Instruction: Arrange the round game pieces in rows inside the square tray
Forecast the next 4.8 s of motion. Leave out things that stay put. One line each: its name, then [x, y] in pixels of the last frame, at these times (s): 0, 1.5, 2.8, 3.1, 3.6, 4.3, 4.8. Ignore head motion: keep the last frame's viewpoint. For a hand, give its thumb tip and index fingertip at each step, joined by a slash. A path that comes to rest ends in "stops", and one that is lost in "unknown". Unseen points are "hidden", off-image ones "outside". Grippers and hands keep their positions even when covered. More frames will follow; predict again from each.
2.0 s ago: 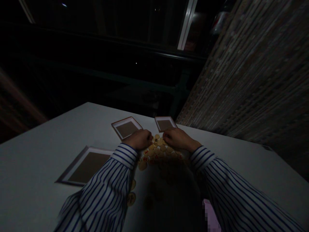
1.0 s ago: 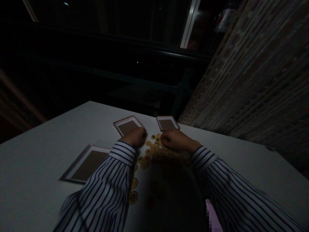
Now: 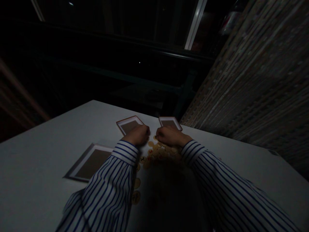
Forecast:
round wooden game piece: [155, 137] [154, 137] [169, 133] [174, 133] [176, 131] [195, 139] [210, 140]
left hand: [148, 136]/[149, 135] [145, 133]/[147, 133] [168, 132]/[169, 133] [173, 133]/[173, 132] [179, 132]/[176, 131] [201, 141]/[193, 138] [216, 141]/[208, 136]
right hand: [159, 137]/[158, 137] [156, 140]/[154, 137] [171, 137]/[170, 132] [181, 140]/[180, 131] [212, 141]/[209, 133] [222, 146]/[217, 135] [223, 146]/[216, 137]

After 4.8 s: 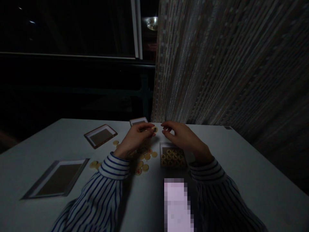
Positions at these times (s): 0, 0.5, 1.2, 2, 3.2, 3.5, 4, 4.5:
round wooden game piece: [154, 130] [158, 131] [160, 133] [161, 137] [163, 148] stops
left hand: [156, 129]/[155, 127] [159, 132]/[159, 131] [159, 132]/[159, 132] [159, 136]/[159, 133] [155, 142]/[158, 141] stops
right hand: [164, 132]/[160, 127] [162, 131]/[156, 131] [161, 136]/[156, 132] [160, 141]/[158, 136] [165, 149]/[164, 150] stops

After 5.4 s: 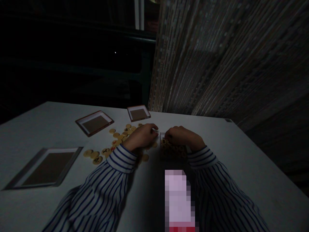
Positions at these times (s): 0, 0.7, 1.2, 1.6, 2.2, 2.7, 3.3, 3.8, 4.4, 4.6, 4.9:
round wooden game piece: hidden hidden hidden hidden [128, 127] [127, 126] [127, 126] [131, 122] [137, 115] [140, 114] [147, 116]
left hand: [158, 133]/[158, 130] [156, 132]/[157, 129] [135, 120]/[136, 120] [119, 124]/[119, 121] [126, 131]/[127, 129] [126, 130]/[126, 128] [126, 131]/[125, 128] [128, 122]/[127, 118] [139, 115]/[139, 113] [143, 116]/[143, 113] [151, 119]/[150, 115]
right hand: [170, 139]/[166, 139] [169, 133]/[169, 135] [165, 127]/[165, 127] [155, 123]/[154, 124] [148, 127]/[148, 127] [148, 128]/[148, 127] [150, 127]/[149, 126] [154, 123]/[153, 121] [158, 121]/[157, 118] [162, 120]/[160, 118] [167, 123]/[165, 120]

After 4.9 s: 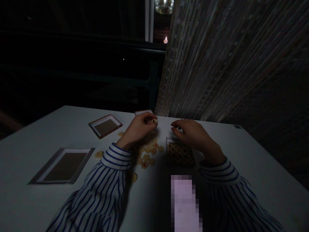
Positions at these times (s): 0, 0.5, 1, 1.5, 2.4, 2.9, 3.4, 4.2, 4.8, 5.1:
round wooden game piece: [154, 121] [161, 128] [167, 130] [169, 130] [172, 134] [172, 137] [172, 139] [170, 141] stops
left hand: [158, 124]/[158, 120] [167, 130]/[164, 127] [168, 128]/[169, 128] [168, 128]/[168, 127] [165, 134]/[166, 133] [164, 138]/[165, 139] [162, 140]/[164, 140] [165, 143]/[167, 143] stops
right hand: [174, 128]/[171, 125] [177, 128]/[175, 125] [175, 130]/[172, 127] [172, 133]/[168, 127] [172, 137]/[171, 132] [173, 140]/[172, 137] [172, 142]/[173, 139] [172, 141]/[173, 141] stops

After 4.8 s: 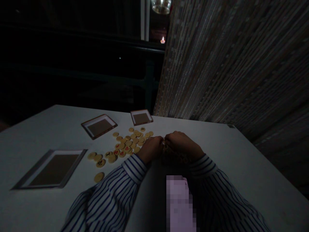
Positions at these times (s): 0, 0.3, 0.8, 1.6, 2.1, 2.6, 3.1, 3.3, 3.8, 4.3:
left hand: [162, 144]/[163, 145] [163, 144]/[163, 144] [163, 143]/[163, 143] [162, 144]/[164, 144] [162, 143]/[163, 144] [158, 138]/[159, 137] [141, 122]/[140, 125] [140, 121]/[140, 123] [145, 129]/[143, 129] [144, 128]/[143, 129]
right hand: [167, 141]/[169, 142] [167, 141]/[167, 141] [168, 142]/[167, 142] [169, 141]/[169, 142] [168, 142]/[167, 142] [173, 137]/[172, 137] [172, 135]/[170, 135] stops

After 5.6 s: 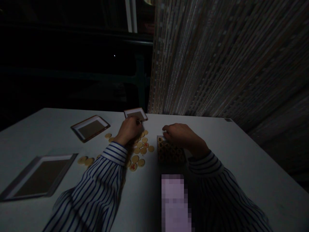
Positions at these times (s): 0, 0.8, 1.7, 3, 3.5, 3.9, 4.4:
round wooden game piece: [140, 123] [144, 118] [161, 139] [171, 133] [169, 136] [169, 138] [169, 139]
left hand: [141, 124]/[140, 123] [148, 118]/[148, 116] [161, 135]/[159, 135] [159, 142]/[159, 139] [159, 144]/[161, 145] stops
right hand: [165, 133]/[166, 132] [166, 132]/[165, 129] [170, 135]/[167, 132] [172, 137]/[170, 132] [171, 139]/[169, 136] [169, 140]/[170, 138] [169, 141]/[170, 140]

